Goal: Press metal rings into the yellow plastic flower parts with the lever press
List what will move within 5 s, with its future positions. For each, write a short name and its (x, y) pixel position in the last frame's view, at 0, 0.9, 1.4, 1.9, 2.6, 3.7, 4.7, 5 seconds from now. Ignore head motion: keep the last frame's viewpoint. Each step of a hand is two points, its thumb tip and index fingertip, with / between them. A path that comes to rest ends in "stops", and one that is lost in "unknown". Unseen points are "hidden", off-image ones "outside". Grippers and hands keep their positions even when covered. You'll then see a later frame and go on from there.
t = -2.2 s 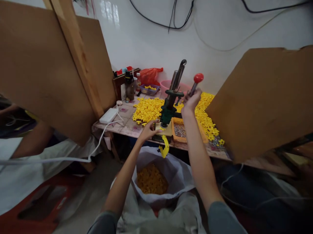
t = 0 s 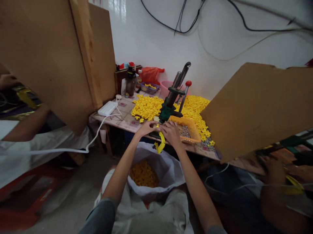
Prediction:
press lever with red knob: (185, 95) (195, 100) (185, 94) (185, 94) (185, 94) (191, 91) (185, 94) (185, 94)
left hand: (160, 128)/(159, 125) (159, 123)/(157, 117) (144, 121)/(143, 120) (146, 126)/(147, 123) (157, 123)/(157, 120) (159, 126)/(158, 120) (149, 122)/(146, 120) (147, 122)/(146, 121)
right hand: (161, 127)/(158, 126) (197, 92)/(183, 100) (174, 126)/(173, 128) unknown

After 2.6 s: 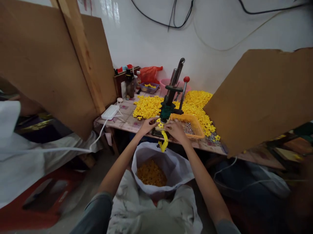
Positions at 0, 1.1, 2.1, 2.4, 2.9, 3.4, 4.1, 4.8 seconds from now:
press lever with red knob: (184, 90) (190, 87) (184, 91) stops
yellow plastic flower part: hidden hidden hidden hidden (153, 118) (160, 124) stops
left hand: (159, 123)/(159, 119) (161, 125)/(159, 119) (151, 122)/(148, 120) (149, 123)/(148, 121) (157, 118)/(156, 117) (161, 127)/(161, 123) (162, 126)/(160, 122) (144, 119)/(141, 117)
right hand: (165, 127)/(164, 128) (193, 84)/(184, 94) unknown

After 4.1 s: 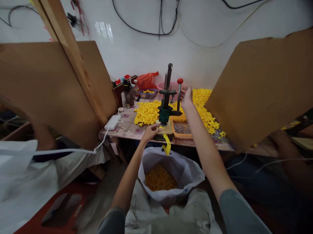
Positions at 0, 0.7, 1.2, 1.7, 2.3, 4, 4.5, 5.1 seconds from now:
press lever with red knob: (179, 93) (179, 93) (179, 93) (179, 93) (179, 93) (179, 93) (179, 93) (187, 105)
yellow plastic flower part: hidden hidden (147, 121) (160, 125) (161, 129) stops
left hand: (163, 129)/(161, 126) (144, 125)/(142, 124) (151, 122)/(149, 120) (161, 127)/(160, 125) (163, 132)/(162, 129) (161, 130)/(159, 129) (162, 130)/(159, 127) (161, 128)/(157, 118)

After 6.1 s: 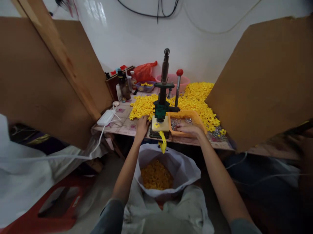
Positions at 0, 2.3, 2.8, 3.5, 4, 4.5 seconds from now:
yellow plastic flower part: hidden hidden hidden (149, 117) (150, 117) (155, 123)
left hand: (150, 121)/(149, 118) (146, 122)/(144, 117) (145, 117)/(143, 115) (152, 117)/(152, 118) (151, 118)/(151, 115) (157, 125)/(158, 122)

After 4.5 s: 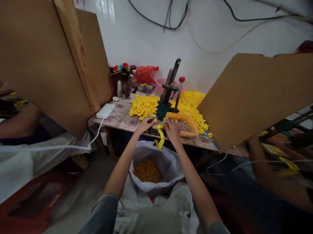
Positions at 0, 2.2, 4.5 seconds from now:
left hand: (158, 122)/(157, 120) (158, 124)/(156, 120) (134, 100)/(134, 100)
right hand: (164, 124)/(163, 125) (191, 81)/(177, 84) unknown

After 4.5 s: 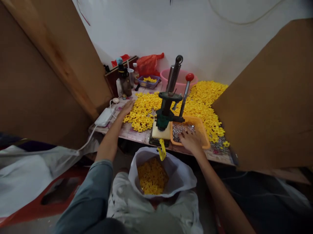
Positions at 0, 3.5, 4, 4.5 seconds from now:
left hand: (134, 101)/(135, 100) (127, 106)/(126, 100) (134, 119)/(129, 114) (132, 120)/(129, 114)

